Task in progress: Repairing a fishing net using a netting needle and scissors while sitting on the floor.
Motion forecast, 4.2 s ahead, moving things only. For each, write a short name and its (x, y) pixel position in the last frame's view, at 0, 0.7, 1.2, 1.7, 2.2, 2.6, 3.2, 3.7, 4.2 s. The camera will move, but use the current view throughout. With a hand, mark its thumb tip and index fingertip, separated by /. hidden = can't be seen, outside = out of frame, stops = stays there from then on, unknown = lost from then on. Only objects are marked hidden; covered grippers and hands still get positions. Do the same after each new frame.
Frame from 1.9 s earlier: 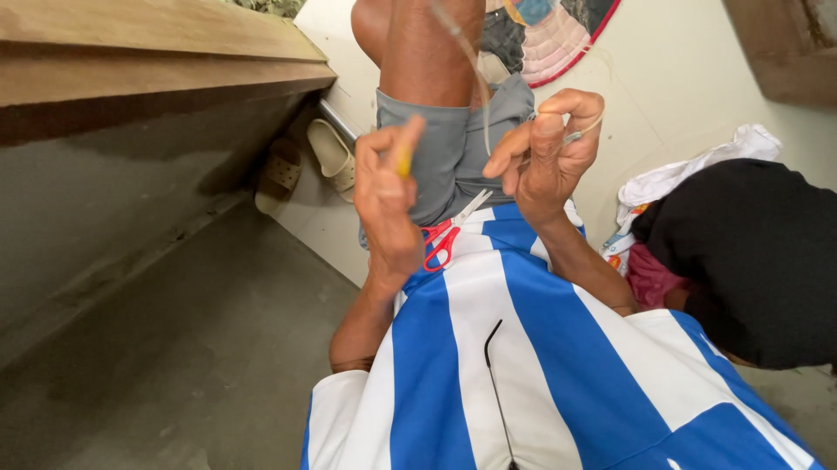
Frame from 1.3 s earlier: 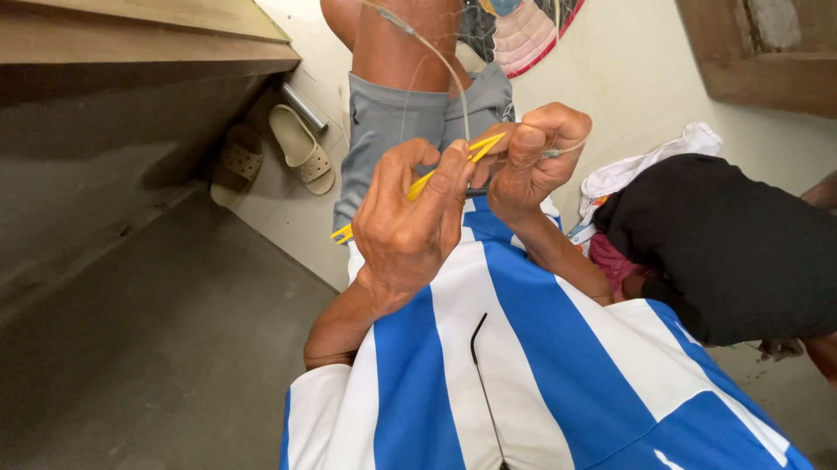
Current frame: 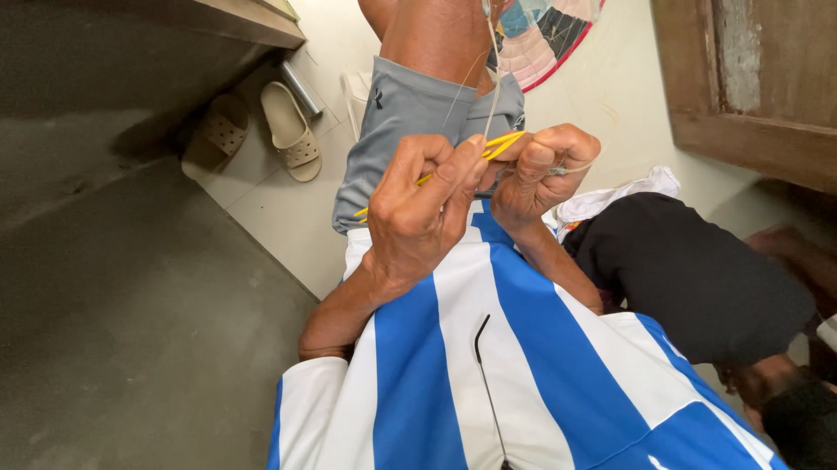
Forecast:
yellow netting needle: (435, 175) (457, 169) (474, 135) (451, 124) (432, 133) (431, 137) (421, 143) (418, 136) (413, 136)
clear fishing net with weighted cord: (496, 94) (511, 91) (532, 98) (488, 86) (480, 82) (479, 82) (478, 72) (475, 82) (478, 95)
left hand: (477, 158)/(486, 136) (479, 159)/(486, 127) (534, 148)/(531, 108) (507, 145)/(514, 137) (499, 147)/(505, 145) (492, 154)/(495, 144) (493, 160)/(497, 150) (487, 152)/(492, 148) (478, 152)/(475, 155)
right hand: (547, 154)/(543, 141) (555, 140)/(550, 129) (579, 139)/(567, 138) (556, 126)/(546, 131) (548, 117)/(538, 120) (540, 114)/(533, 113) (521, 148)/(507, 106) (545, 128)/(535, 125) (524, 129)/(519, 117)

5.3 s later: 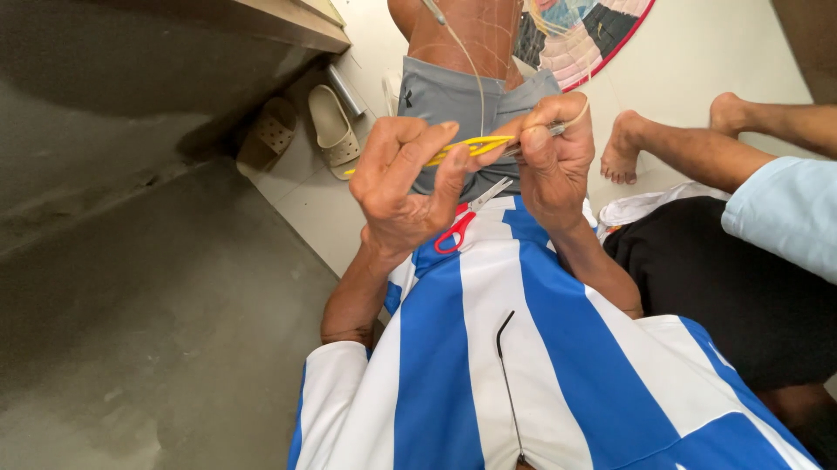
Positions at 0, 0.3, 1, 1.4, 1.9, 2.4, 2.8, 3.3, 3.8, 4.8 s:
yellow netting needle: (434, 155) (450, 149) (535, 118) (573, 215) (475, 158) (513, 208) (529, 200) (495, 117) (572, 120) (526, 130)
clear fishing net with weighted cord: (484, 94) (505, 77) (528, 34) (571, 32) (547, 68) (544, 79) (597, 76) (671, 96) (585, 62) (591, 78)
left hand: (466, 147)/(458, 126) (490, 144)/(499, 124) (586, 129)/(603, 121) (599, 277)/(600, 283) (485, 168)/(496, 127) (559, 224)/(584, 227) (583, 220)/(611, 222) (586, 129)/(584, 101) (615, 144)/(626, 132) (478, 165)/(509, 141)
right hand: (534, 131)/(536, 125) (543, 129)/(545, 124) (547, 106)/(555, 99) (574, 86)/(575, 82) (601, 121)/(599, 113) (598, 171)/(599, 125) (643, 140)/(635, 129) (661, 154)/(641, 157) (625, 150)/(605, 158) (654, 153)/(650, 149)

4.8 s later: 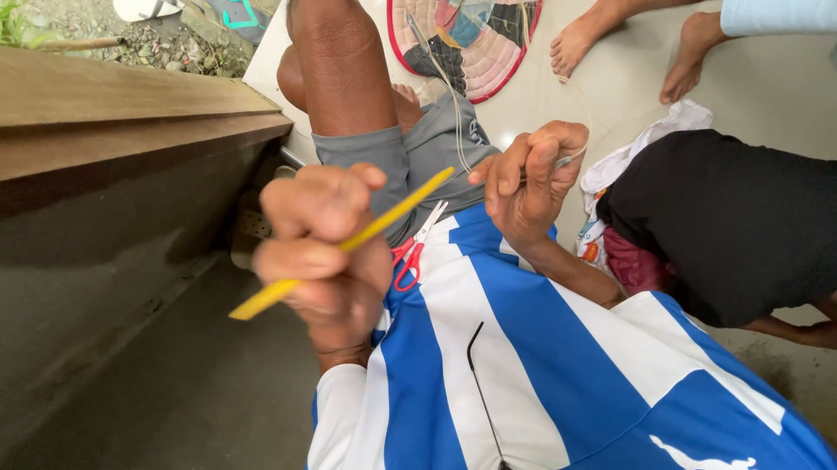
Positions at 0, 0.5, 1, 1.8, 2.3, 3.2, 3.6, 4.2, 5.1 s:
yellow netting needle: (347, 243) (398, 216) (335, 200) (472, 284) (513, 272) (354, 175) (369, 168) (364, 155) (471, 290)
clear fishing net with weighted cord: (460, 111) (466, 112) (465, 113) (448, 117) (431, 126) (389, 108) (395, 106) (401, 96) (402, 131)
left hand: (312, 292)/(333, 259) (442, 229)/(458, 217) (341, 195)/(368, 189) (526, 297)/(525, 300) (568, 284)/(572, 280) (439, 151)/(434, 146) (452, 172)/(454, 172) (464, 196)/(488, 188) (504, 355)/(501, 373)
right hand: (544, 155)/(544, 149) (564, 141)/(550, 137) (545, 135)/(534, 136) (536, 151)/(519, 157) (512, 185)/(528, 163) (513, 154)/(503, 173) (498, 161)/(493, 183) (468, 150)/(469, 168) (510, 160)/(489, 164)

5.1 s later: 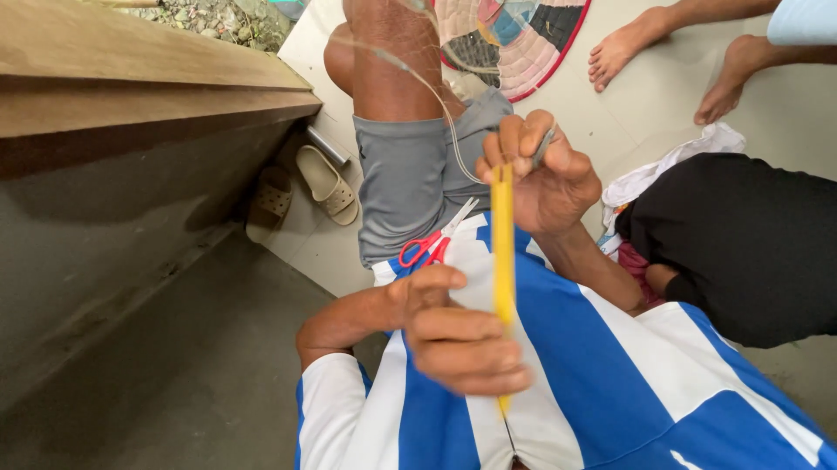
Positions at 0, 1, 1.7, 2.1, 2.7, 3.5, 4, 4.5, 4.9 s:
yellow netting needle: (504, 281) (430, 290) (470, 266) (438, 248) (395, 191) (444, 148) (463, 151) (447, 168) (437, 173)
clear fishing net with weighted cord: (450, 111) (464, 106) (474, 115) (465, 117) (460, 177) (481, 116) (496, 139) (465, 112) (457, 110)
left hand: (530, 350)/(527, 367) (494, 299)/(508, 291) (521, 280)/(550, 266) (473, 232)/(493, 219) (431, 162)/(410, 124) (470, 148)/(495, 125) (530, 162)/(523, 127) (502, 161)/(503, 159) (487, 167)/(486, 164)
right hand: (558, 154)/(535, 156) (559, 122)/(547, 131) (529, 143)/(527, 154) (563, 124)/(544, 130) (580, 123)/(550, 99) (579, 116)/(550, 103) (564, 123)/(540, 113) (581, 113)/(556, 99) (523, 157)/(517, 133)

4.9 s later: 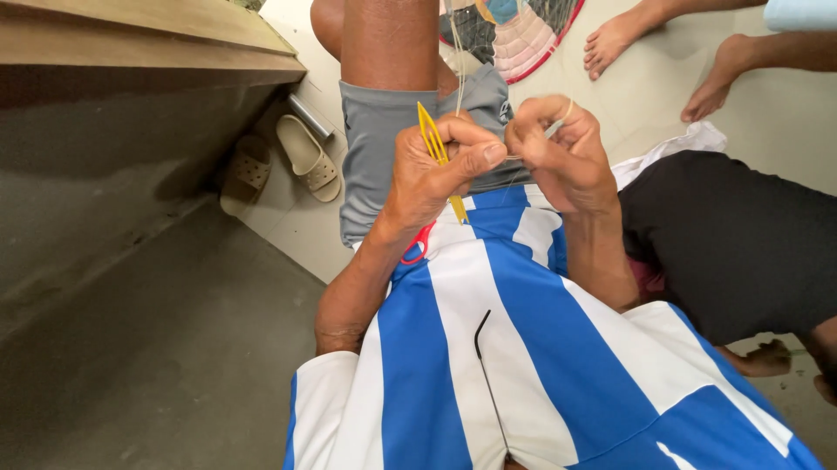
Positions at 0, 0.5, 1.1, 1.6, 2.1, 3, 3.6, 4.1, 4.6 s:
yellow netting needle: (441, 159) (454, 153) (455, 153) (423, 197) (422, 179) (461, 152) (583, 271) (478, 195) (295, 217)
clear fishing net with weighted cord: (464, 94) (473, 84) (474, 82) (467, 96) (455, 100) (451, 78) (426, 89) (477, 91) (474, 102)
left hand: (494, 156)/(492, 153) (495, 132)/(497, 129) (500, 143)/(498, 139) (454, 178)/(484, 139) (477, 150)/(482, 144) (521, 155)/(516, 143) (656, 304)/(669, 314) (489, 189)/(490, 165) (310, 243)/(303, 239)
right hand: (527, 148)/(523, 123) (570, 115)/(562, 114) (565, 124)/(560, 118) (566, 132)/(559, 125) (531, 148)/(526, 146) (512, 148)/(506, 145) (497, 139)/(493, 137) (564, 177)/(555, 174) (561, 154)/(558, 153)

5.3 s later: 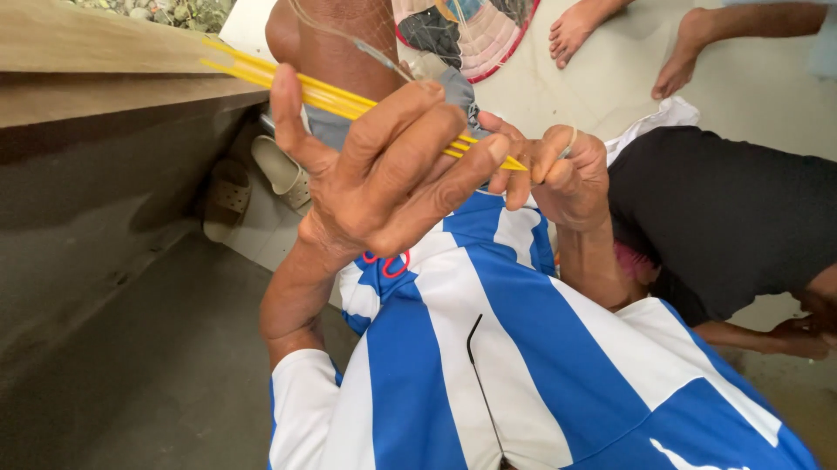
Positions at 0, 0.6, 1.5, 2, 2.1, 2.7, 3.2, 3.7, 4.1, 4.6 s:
yellow netting needle: (366, 111) (345, 74) (423, 79) (408, 114) (433, 125) (476, 217) (430, 295) (440, 244) (386, 283) (364, 293)
clear fishing net with weighted cord: (412, 72) (425, 64) (486, 71) (443, 74) (448, 75) (456, 101) (452, 89) stops
left hand: (494, 121)/(510, 133) (485, 117)/(497, 133) (513, 141)/(512, 139) (493, 189)/(511, 193) (505, 199)/(522, 198) (518, 268)/(522, 276) (435, 356)/(435, 382) (466, 241)/(481, 218) (444, 273)/(467, 272) (433, 288)/(448, 284)
right hand: (558, 178)/(543, 178) (540, 171)/(538, 178) (532, 174)/(520, 172) (506, 163)/(500, 169) (502, 164)/(496, 169) (538, 149)/(517, 155) (555, 118)/(530, 122) (561, 117)/(536, 119) (552, 117)/(531, 126) (498, 157)/(497, 121)

